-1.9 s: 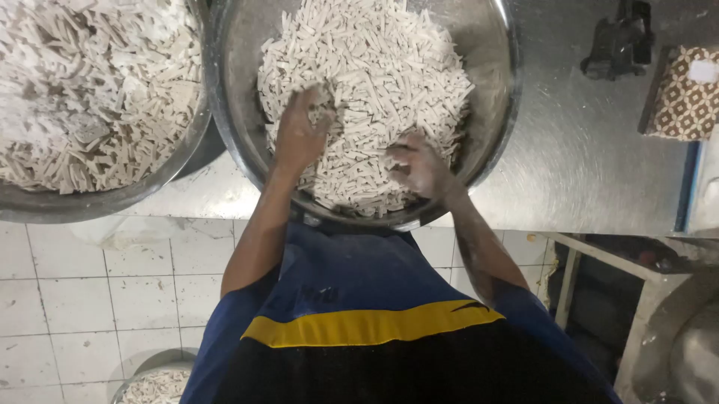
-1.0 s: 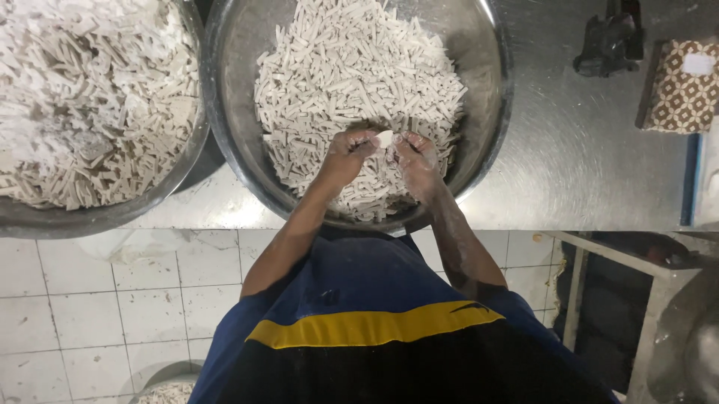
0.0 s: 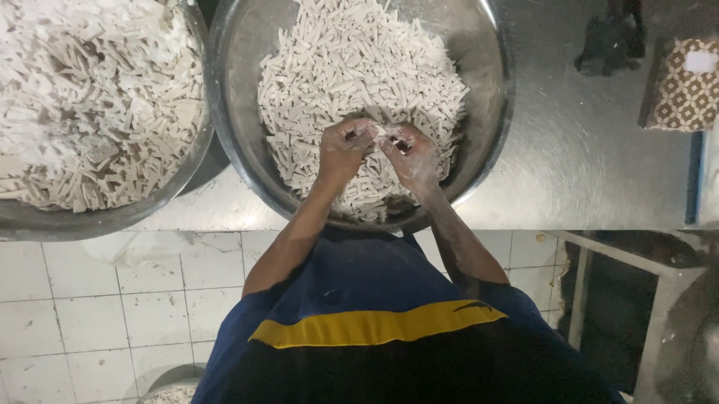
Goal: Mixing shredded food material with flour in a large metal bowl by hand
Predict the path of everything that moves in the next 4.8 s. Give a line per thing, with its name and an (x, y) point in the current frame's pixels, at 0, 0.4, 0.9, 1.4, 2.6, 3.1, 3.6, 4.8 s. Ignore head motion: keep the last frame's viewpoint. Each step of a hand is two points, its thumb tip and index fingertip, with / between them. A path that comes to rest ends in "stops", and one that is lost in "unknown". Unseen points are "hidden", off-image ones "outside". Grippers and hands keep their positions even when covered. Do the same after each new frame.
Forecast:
floured dough strips: (359, 109) (362, 106) (361, 107) (360, 105) (361, 109) (359, 96) (356, 93) (359, 117)
left hand: (374, 127)/(374, 125) (372, 137)/(371, 132) (381, 133)/(382, 133) (381, 126)/(379, 127) (309, 88)/(304, 70) (357, 79)/(334, 88) (363, 122)/(349, 107) (344, 110)/(342, 97)
right hand: (380, 135)/(384, 126) (386, 135)/(389, 125) (390, 130)/(393, 128) (393, 120)/(391, 113) (420, 105)/(427, 83) (374, 91)/(399, 76) (341, 2)/outside (383, 81)/(409, 82)

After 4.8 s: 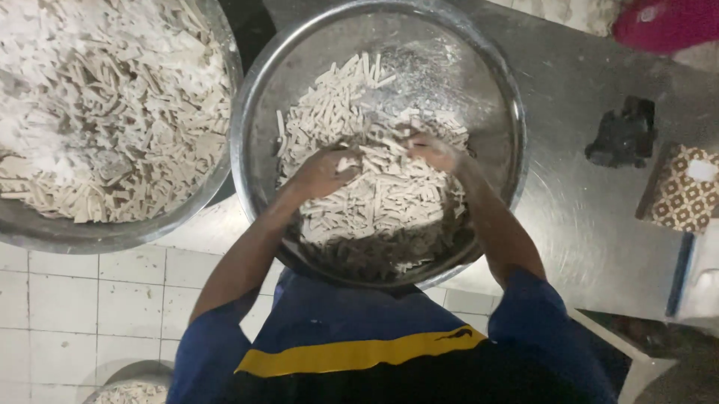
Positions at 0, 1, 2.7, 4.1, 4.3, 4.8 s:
floured dough strips: (373, 180) (378, 160) (367, 161) (372, 163) stops
left hand: (360, 172)/(360, 158) (338, 144)/(304, 126) (330, 125)/(326, 128) (334, 159)/(333, 140) (364, 175)/(370, 153) (373, 178)/(369, 152)
right hand: (402, 149)/(426, 155) (468, 127)/(452, 131) (370, 177)/(398, 150) (396, 188)/(404, 163) (383, 171)/(381, 153) (406, 171)/(404, 188)

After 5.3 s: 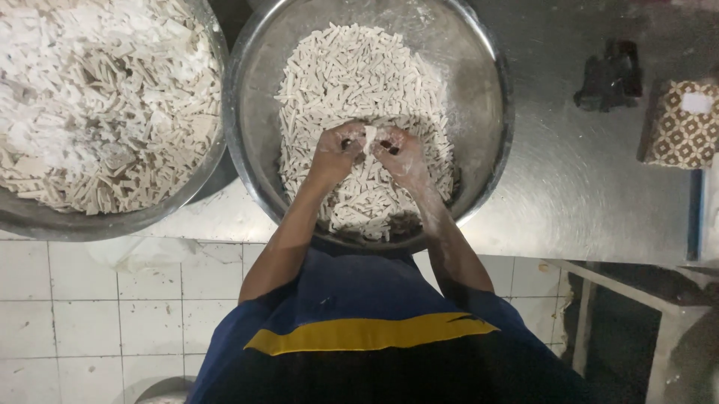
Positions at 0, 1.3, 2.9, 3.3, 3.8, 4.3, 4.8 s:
floured dough strips: (364, 132) (362, 119) (360, 145) (363, 136) (365, 138) (361, 132) (359, 112)
left hand: (364, 142)/(366, 132) (362, 150)/(343, 123) (339, 120)/(334, 122) (343, 34)/(341, 46) (335, 80)/(323, 67) (328, 86)/(330, 78) (347, 45)/(325, 20)
right hand: (372, 140)/(373, 133) (362, 170)/(372, 133) (392, 117)/(387, 117) (352, 68)/(351, 54) (402, 87)/(410, 65) (403, 100)/(393, 81) (378, 49)/(388, 23)

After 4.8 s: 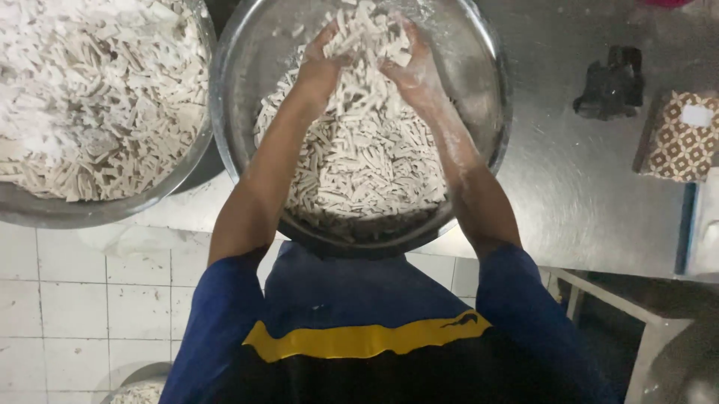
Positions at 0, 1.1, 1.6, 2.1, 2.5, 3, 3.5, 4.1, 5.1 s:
floured dough strips: (359, 118) (363, 137) (352, 139) (347, 147) (353, 147) (360, 135) (358, 139) (355, 127) (357, 133)
left hand: (350, 49)/(328, 21) (346, 120)/(345, 92) (344, 116)/(346, 97) (361, 140)/(361, 129) (366, 141)/(360, 142) (307, 81)/(287, 86) (333, 90)/(330, 103) (333, 67)/(294, 42) (306, 88)/(288, 77)
right hand: (381, 55)/(393, 28) (408, 125)/(402, 111) (357, 149)/(371, 134) (368, 143)/(370, 150) (376, 147)/(378, 136) (446, 88)/(437, 92) (399, 88)/(388, 101) (417, 84)/(414, 89) (469, 104)/(443, 94)

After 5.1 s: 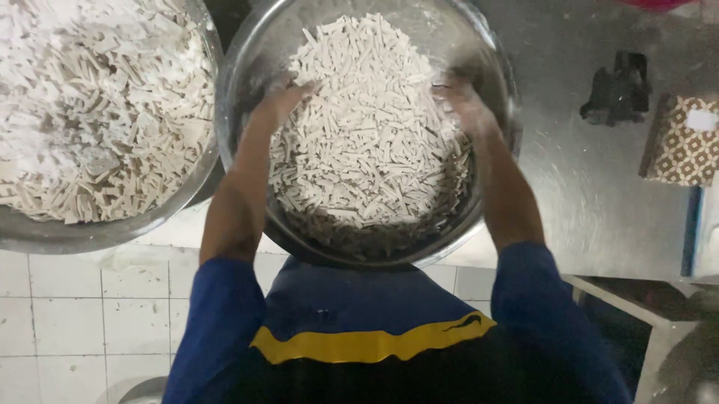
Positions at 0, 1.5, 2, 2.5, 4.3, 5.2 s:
floured dough strips: (368, 132) (369, 130) (362, 147) (372, 126) (375, 138) (362, 136)
left hand: (318, 85)/(297, 75) (323, 73)/(315, 13) (349, 89)/(331, 92) (368, 34)/(346, 7) outside/(371, 36) (349, 110)/(340, 119)
right hand: (483, 101)/(456, 90) (455, 51)/(427, 32) (359, 100)/(367, 84) (425, 45)/(424, 15) (449, 11)/outside (406, 113)/(408, 122)

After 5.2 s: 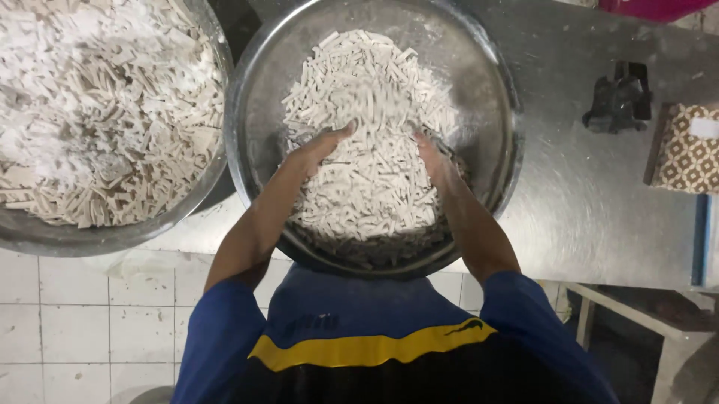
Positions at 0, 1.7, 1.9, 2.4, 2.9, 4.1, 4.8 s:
floured dough strips: (368, 148) (375, 141) (377, 137) (386, 139) (381, 139) stops
left hand: (356, 123)/(346, 131) (349, 131)/(326, 116) (392, 150)/(344, 111) (349, 53)/(282, 34) (354, 77)/(314, 25) (366, 69)/(377, 50) (388, 125)/(340, 117)
right hand: (411, 125)/(413, 134) (425, 135)/(423, 126) (383, 143)/(395, 143) (466, 54)/(451, 52) (435, 100)/(438, 53) (399, 64)/(404, 37) (376, 145)/(393, 126)

